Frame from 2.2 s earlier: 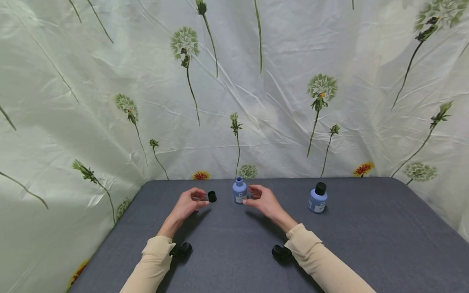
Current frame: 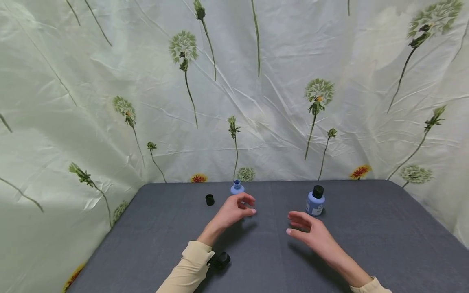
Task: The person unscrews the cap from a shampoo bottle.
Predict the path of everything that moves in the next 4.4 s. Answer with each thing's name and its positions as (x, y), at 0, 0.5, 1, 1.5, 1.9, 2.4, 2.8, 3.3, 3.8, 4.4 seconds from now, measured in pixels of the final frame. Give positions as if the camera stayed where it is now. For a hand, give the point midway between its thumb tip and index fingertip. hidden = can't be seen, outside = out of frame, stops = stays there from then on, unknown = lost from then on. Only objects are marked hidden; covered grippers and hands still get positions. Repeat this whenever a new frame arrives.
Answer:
left hand: (254, 208) (263, 210) (268, 212) (275, 207) (281, 204) (285, 198) (293, 196) (304, 193) (317, 192) (319, 193)
right hand: (286, 222) (304, 224) (315, 220) (322, 215) (326, 211) (325, 207) (323, 204) (316, 202) stops

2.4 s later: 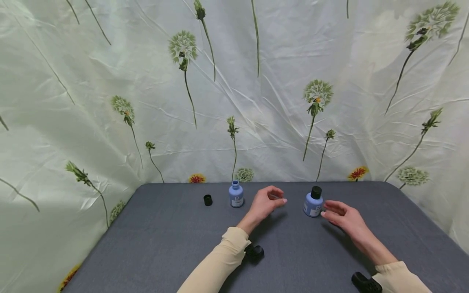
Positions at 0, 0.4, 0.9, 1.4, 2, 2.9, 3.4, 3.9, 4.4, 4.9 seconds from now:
light blue shampoo bottle: (313, 204) (313, 204) (313, 204) (313, 205) (313, 205) (312, 205) (308, 207) (300, 208) (292, 209) (280, 211)
black bottle cap: (316, 192) (316, 192) (316, 192) (316, 192) (317, 191) (315, 192) (311, 192) (302, 193) (294, 193) (281, 195)
left hand: (284, 198) (292, 197) (302, 194) (316, 193) (318, 194) (316, 193) (311, 193) (303, 195) (294, 195) (281, 196)
right hand: (323, 208) (321, 205) (315, 203) (312, 204) (312, 203) (311, 204) (307, 204) (299, 206) (290, 207) (277, 209)

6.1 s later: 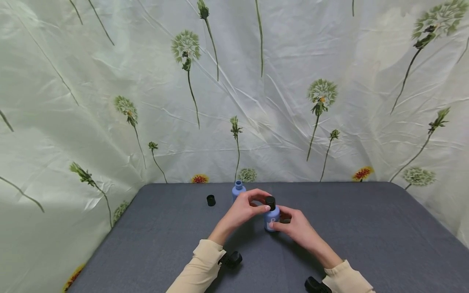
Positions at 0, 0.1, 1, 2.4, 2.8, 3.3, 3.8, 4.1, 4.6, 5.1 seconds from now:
light blue shampoo bottle: (272, 218) (272, 220) (274, 233) (275, 234) (274, 233) (278, 232) stops
black bottle cap: (270, 202) (270, 203) (273, 215) (271, 220) (269, 219) (269, 218) (267, 221) stops
left hand: (270, 203) (269, 204) (272, 216) (275, 222) (273, 222) (274, 219) (269, 223) (267, 224) stops
right hand: (267, 216) (267, 217) (269, 231) (270, 232) (269, 232) (271, 232) stops

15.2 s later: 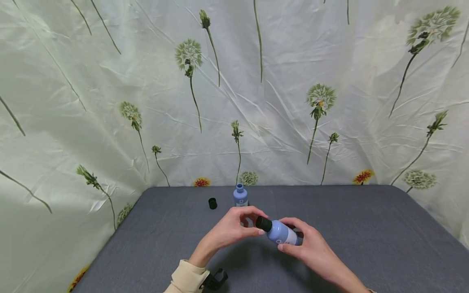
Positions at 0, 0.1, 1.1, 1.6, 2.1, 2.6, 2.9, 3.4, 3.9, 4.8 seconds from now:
light blue shampoo bottle: (282, 234) (282, 234) (283, 233) (283, 232) (284, 230) (285, 230) (287, 228) (288, 224) (297, 215) (311, 204)
black bottle cap: (264, 224) (264, 224) (256, 217) (255, 215) (255, 219) (254, 218) (255, 218) (256, 218) (264, 214) (275, 205)
left hand: (265, 227) (265, 227) (260, 217) (257, 220) (257, 222) (256, 222) (256, 222) (258, 222) (265, 217) (276, 208)
right hand: (276, 235) (276, 236) (279, 234) (279, 233) (280, 231) (280, 229) (283, 227) (285, 225) (293, 215) (310, 205)

